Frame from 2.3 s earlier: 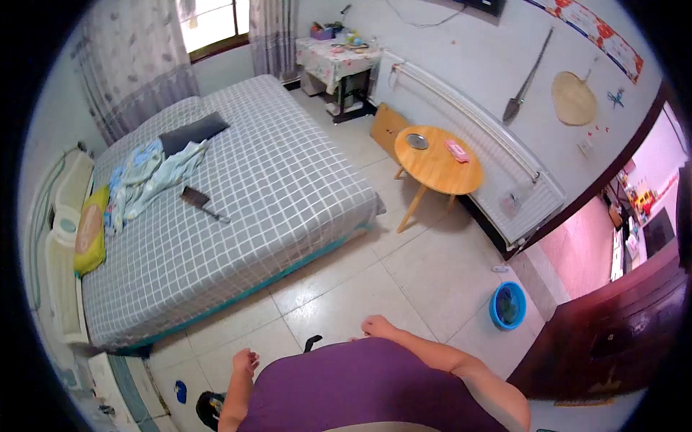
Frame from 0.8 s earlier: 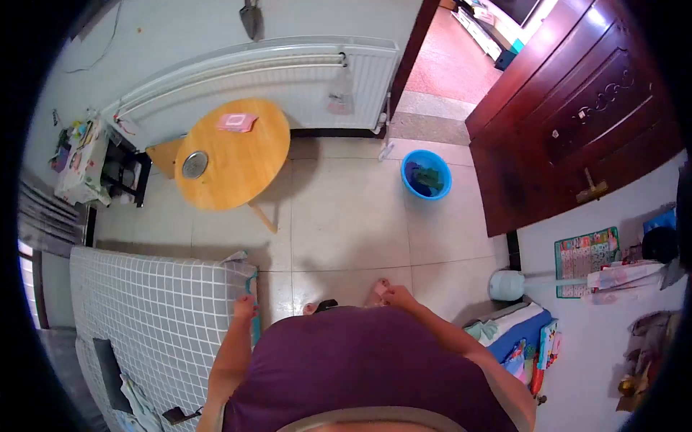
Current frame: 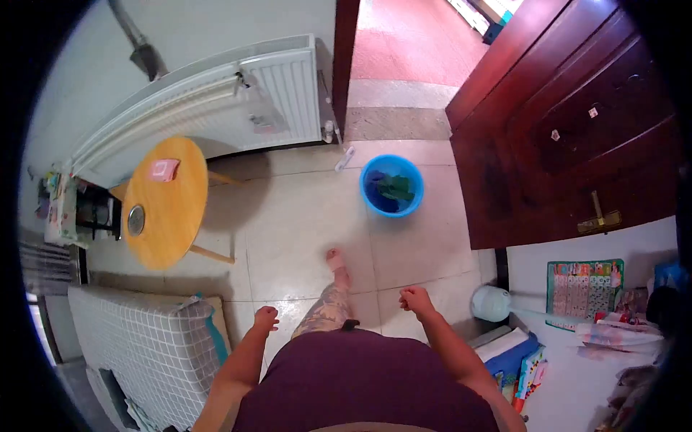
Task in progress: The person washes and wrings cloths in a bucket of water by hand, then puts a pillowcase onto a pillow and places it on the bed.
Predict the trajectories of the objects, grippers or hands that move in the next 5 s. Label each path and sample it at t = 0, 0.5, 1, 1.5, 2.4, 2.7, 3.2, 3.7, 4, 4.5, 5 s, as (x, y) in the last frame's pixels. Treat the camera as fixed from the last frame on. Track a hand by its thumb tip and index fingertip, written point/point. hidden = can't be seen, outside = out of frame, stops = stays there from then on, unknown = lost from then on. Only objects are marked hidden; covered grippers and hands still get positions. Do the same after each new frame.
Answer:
dark blue cloth: (378, 194) (378, 194) (378, 194) (375, 189) (389, 182) (394, 182) (399, 173) (402, 176) (402, 179) (385, 188) (392, 175)
left hand: (277, 313)/(276, 310) (330, 217)/(329, 218) (370, 207)/(370, 209) (376, 187)/(375, 188) (380, 176)/(378, 182) (391, 172)/(388, 173) (397, 161)/(401, 161) (410, 185)/(412, 179) (401, 172)/(399, 174) (379, 193)/(381, 184) (377, 174)/(381, 179)
right hand: (401, 292)/(401, 295) (417, 223)/(415, 229) (392, 202)/(393, 205) (384, 200)/(386, 200) (397, 172)/(398, 173) (400, 178)/(402, 177) (411, 169)/(399, 165) (406, 170)/(397, 168) (399, 175)/(392, 176) (391, 192)/(397, 185) (399, 159)/(397, 160)

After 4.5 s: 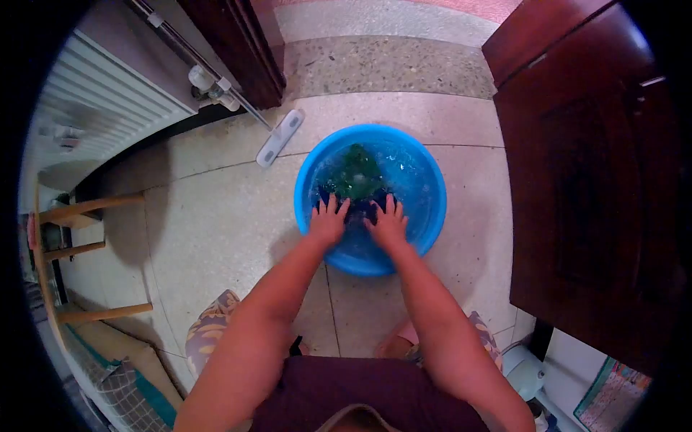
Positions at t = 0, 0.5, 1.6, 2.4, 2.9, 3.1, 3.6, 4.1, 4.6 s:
dark blue cloth: (358, 206) (366, 189) (401, 200) (373, 210) (368, 217) (372, 198) (382, 177) (385, 183) (391, 204)
left hand: (342, 219)/(347, 198) (333, 179)/(346, 187) (418, 232)/(418, 219) (351, 192)/(346, 185) (343, 212)/(342, 209) (355, 175)/(355, 169) (376, 206)/(363, 140) (351, 196)/(345, 181) (389, 207)/(391, 183)
right hand: (369, 221)/(384, 202) (377, 164)/(367, 165) (407, 186)/(390, 181) (389, 202)/(402, 196) (387, 210)/(393, 205) (391, 191)/(399, 183) (383, 179)/(384, 169) (439, 165)/(435, 163) (400, 191)/(381, 187)

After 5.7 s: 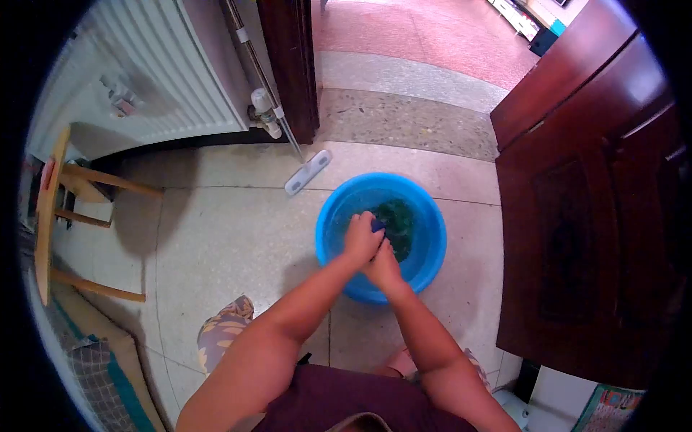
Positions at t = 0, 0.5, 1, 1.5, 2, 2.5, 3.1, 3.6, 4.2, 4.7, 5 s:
dark blue cloth: (377, 227) (377, 227) (373, 245) (382, 217) (382, 219) (378, 246) (374, 238) (172, 171) (38, 235) stops
green cloth: (396, 225) (396, 225) (396, 225) (396, 225) (396, 225) (396, 225) (396, 225) (396, 225) (380, 229) (401, 240) (411, 238)
left hand: (382, 234)/(373, 221) (380, 198)/(392, 191) (379, 229)/(375, 227) (372, 178)/(393, 169) (397, 190)/(398, 195) (392, 234)/(387, 230) (384, 225)/(379, 217) (150, 171)/(158, 169) (108, 170)/(111, 165) (353, 225)/(356, 226) (346, 244)/(346, 240)
right hand: (359, 258)/(373, 237) (388, 226)/(363, 224) (352, 254)/(362, 236) (393, 222)/(365, 226) (397, 226)/(364, 226) (359, 250)/(361, 254) (376, 254)/(375, 242) (389, 237)/(389, 236) (383, 267)/(400, 252) (379, 277)/(388, 266) (375, 259)/(391, 250)

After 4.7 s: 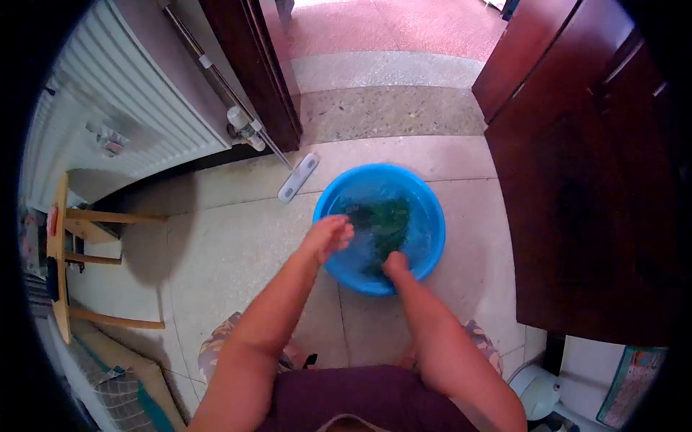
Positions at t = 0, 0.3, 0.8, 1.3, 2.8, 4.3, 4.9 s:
green cloth: (386, 226) (388, 222) (367, 232) (399, 213) (391, 220) (394, 203) (382, 195)
left hand: (342, 220)/(346, 220) (342, 240)/(342, 237) (344, 218)/(348, 224) (367, 188)/(380, 194) (368, 211)/(375, 180) (358, 201)/(359, 179) (335, 168)/(336, 164)
right hand: (383, 268)/(391, 257) (376, 251)/(391, 240) (365, 225)/(370, 224) (416, 204)/(399, 202) (393, 220)/(392, 195) (415, 182)/(417, 187) (407, 198)/(409, 189)

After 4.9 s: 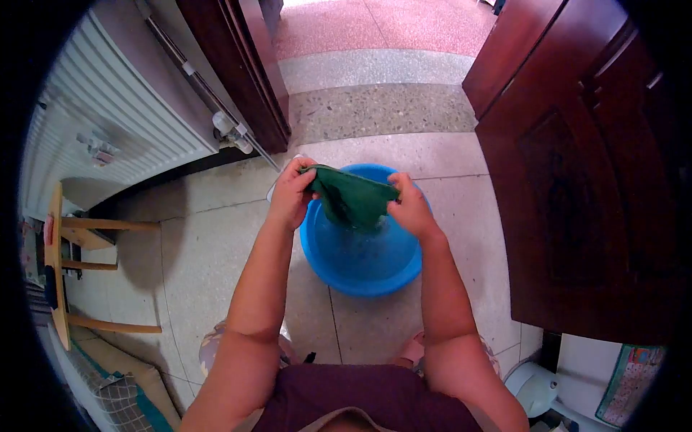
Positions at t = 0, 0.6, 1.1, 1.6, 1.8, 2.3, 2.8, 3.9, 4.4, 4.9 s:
green cloth: (353, 199) (368, 204) (379, 205) (364, 217) (362, 235) (370, 237) (384, 230) (375, 245) (370, 240) (361, 247)
left hand: (315, 170)/(316, 166) (358, 207)/(356, 190) (376, 199)/(371, 191) (348, 178)/(346, 177) (345, 221)/(337, 215) (352, 208)/(352, 215) (395, 238)/(389, 232) (376, 209)/(371, 216) (361, 213)/(360, 212) (352, 240)/(353, 231)
right hand: (391, 198)/(392, 189) (377, 200)/(382, 199) (391, 190)/(384, 191) (393, 208)/(370, 218) (385, 227)/(374, 233) (387, 223)/(375, 224) (390, 218)/(378, 219) (383, 217)/(372, 217) (377, 216)/(369, 219) (374, 238)/(370, 244)

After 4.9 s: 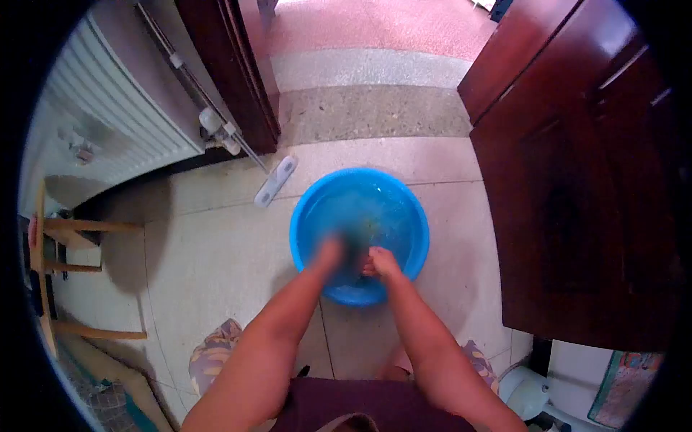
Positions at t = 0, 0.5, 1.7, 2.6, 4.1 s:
green cloth: (354, 255) (363, 257) (372, 246) (351, 236) (349, 240)
left hand: (344, 248)/(345, 239) (347, 229)/(351, 228) (374, 218)/(374, 221) (331, 221)/(331, 211) (333, 219)/(342, 215)
right hand: (367, 247)/(363, 252) (363, 233)/(357, 229) (385, 221)/(374, 224) (364, 255)/(370, 241) (368, 226)/(347, 227)

